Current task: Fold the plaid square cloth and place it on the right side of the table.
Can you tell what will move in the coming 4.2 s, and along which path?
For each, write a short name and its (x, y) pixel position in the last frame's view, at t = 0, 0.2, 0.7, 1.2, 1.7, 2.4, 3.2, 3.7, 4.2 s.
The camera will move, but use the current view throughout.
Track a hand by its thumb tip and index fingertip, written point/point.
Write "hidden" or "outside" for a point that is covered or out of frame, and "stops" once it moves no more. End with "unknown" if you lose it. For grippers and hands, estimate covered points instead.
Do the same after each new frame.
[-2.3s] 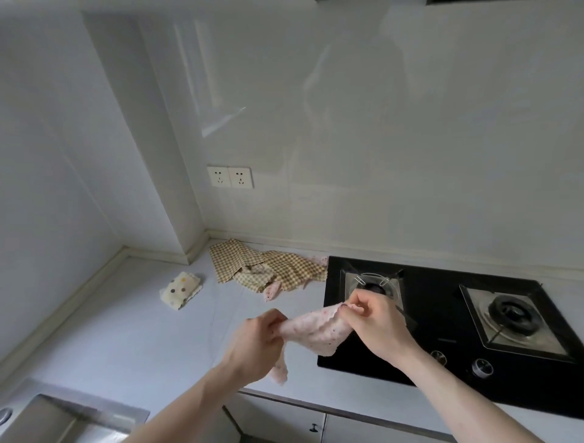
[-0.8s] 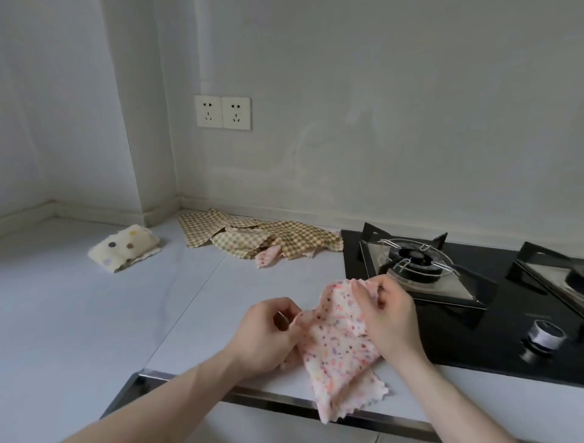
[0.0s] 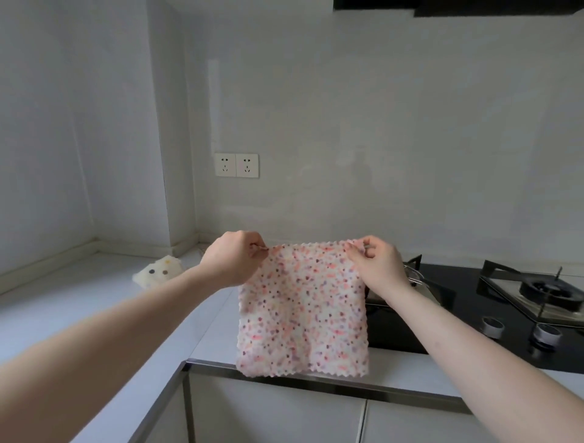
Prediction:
pink speckled cloth: (304, 309) (299, 314) (300, 331) (302, 335) (301, 338) (291, 332) (275, 336) stops
left hand: (264, 250)/(264, 252) (267, 261)/(258, 264) (270, 297)/(273, 294) (260, 345)/(255, 348) (251, 318)/(246, 309) (249, 318)/(250, 316) (242, 319)/(249, 315) (245, 319)/(250, 314) (244, 312)/(247, 311)
right hand: (344, 244)/(355, 258) (341, 260)/(348, 267) (350, 305)/(344, 305) (354, 353)/(351, 356) (341, 321)/(349, 312) (314, 295)/(315, 292) (276, 310)/(271, 297) (270, 300)/(261, 298) (274, 300)/(269, 284)

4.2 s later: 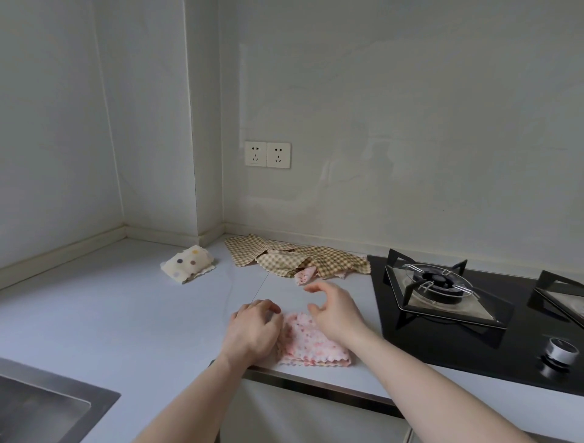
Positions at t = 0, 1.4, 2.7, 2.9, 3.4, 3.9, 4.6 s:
pink speckled cloth: (308, 341) (311, 328) (306, 333) (320, 321) (406, 193) outside outside
left hand: (277, 314)/(280, 313) (287, 321)/(293, 320) (287, 333)/(280, 332) (296, 320)/(287, 322) (369, 190)/(365, 195) outside outside
right hand: (310, 303)/(304, 285) (334, 324)/(330, 320) (325, 339)/(327, 327) (338, 339)/(337, 326) (446, 191)/(442, 193) outside outside

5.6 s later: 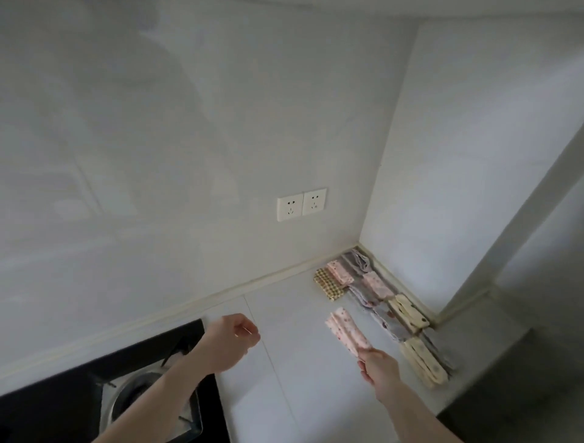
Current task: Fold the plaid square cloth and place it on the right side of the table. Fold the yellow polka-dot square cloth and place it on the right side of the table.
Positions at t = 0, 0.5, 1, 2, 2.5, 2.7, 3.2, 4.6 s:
pink speckled cloth: (348, 331) (353, 312) (349, 303) hidden hidden hidden hidden hidden
left hand: (258, 336)/(256, 336) (275, 321)/(274, 322) (267, 324)/(268, 324) outside unknown
right hand: (359, 354)/(358, 356) (360, 329)/(360, 331) (357, 315)/(363, 322) outside outside outside outside outside

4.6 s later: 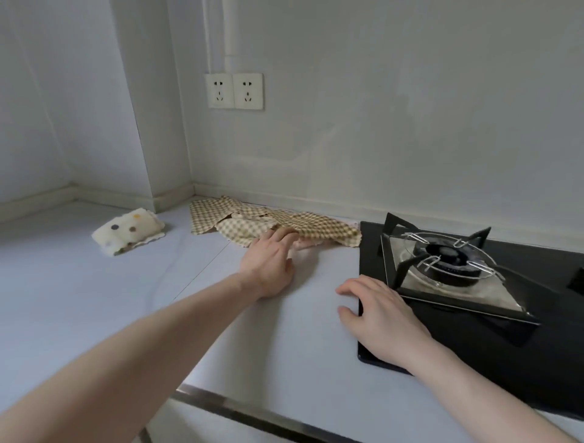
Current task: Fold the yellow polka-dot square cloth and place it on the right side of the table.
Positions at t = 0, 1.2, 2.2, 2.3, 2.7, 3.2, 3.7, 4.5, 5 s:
yellow-brown plaid cloth: (312, 227) (289, 317) (301, 334) (303, 337) (308, 306) (304, 316) (303, 321) (307, 318) (318, 320)
left hand: (291, 263)/(297, 238) (280, 322)/(301, 321) (180, 255)/(197, 260) (192, 256)/(210, 259) (217, 240)/(231, 245) (209, 285)/(226, 290) (196, 341)/(223, 333) (323, 395)/(329, 334) (246, 316)/(242, 290)
right hand: (341, 305)/(336, 289) (332, 383)/(386, 312) (375, 297)/(378, 314) (368, 298)/(373, 311) (369, 269)/(365, 270) (372, 332)/(364, 332) (363, 410)/(367, 408) (366, 333)/(385, 313) (400, 337)/(414, 335)

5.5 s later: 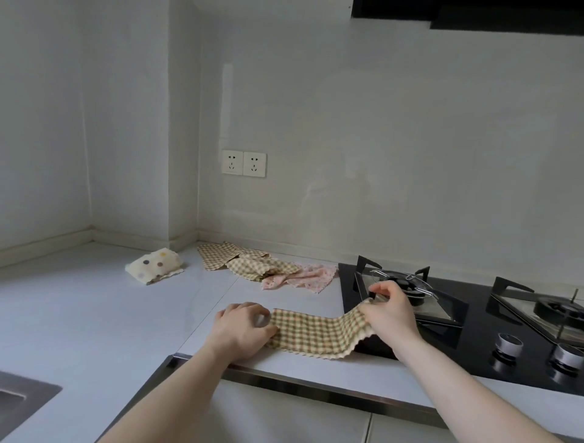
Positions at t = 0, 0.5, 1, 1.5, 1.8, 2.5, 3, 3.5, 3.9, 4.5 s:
yellow-brown plaid cloth: (312, 333) (288, 333) (283, 332) (294, 327) (294, 333) (298, 326) (293, 325) (285, 331) (287, 334) (289, 334)
left hand: (276, 322)/(270, 311) (263, 313)/(270, 310) (261, 309)/(265, 307) (280, 321)/(269, 307) (278, 325)/(273, 311) (274, 326)/(268, 316) (277, 321)/(265, 317) (282, 308)/(265, 320) (272, 320)/(268, 319) (263, 324)/(265, 323)
right hand: (364, 308)/(367, 290) (298, 306)/(289, 287) (274, 310)/(273, 291) (312, 302)/(323, 299) (299, 321)/(314, 317) (307, 312)/(308, 310) (300, 327)/(303, 326) (305, 322)/(308, 343) (305, 322)/(315, 329) (306, 335)/(310, 326)

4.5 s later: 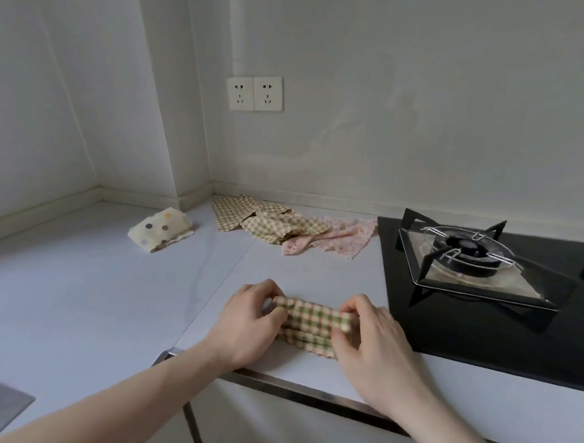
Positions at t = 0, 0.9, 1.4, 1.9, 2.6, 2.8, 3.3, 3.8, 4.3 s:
yellow-brown plaid cloth: (312, 325) (533, 121) hidden hidden hidden hidden outside outside outside
left hand: (280, 309)/(282, 309) (441, 112)/(436, 100) unknown
right hand: (334, 327)/(340, 317) outside unknown

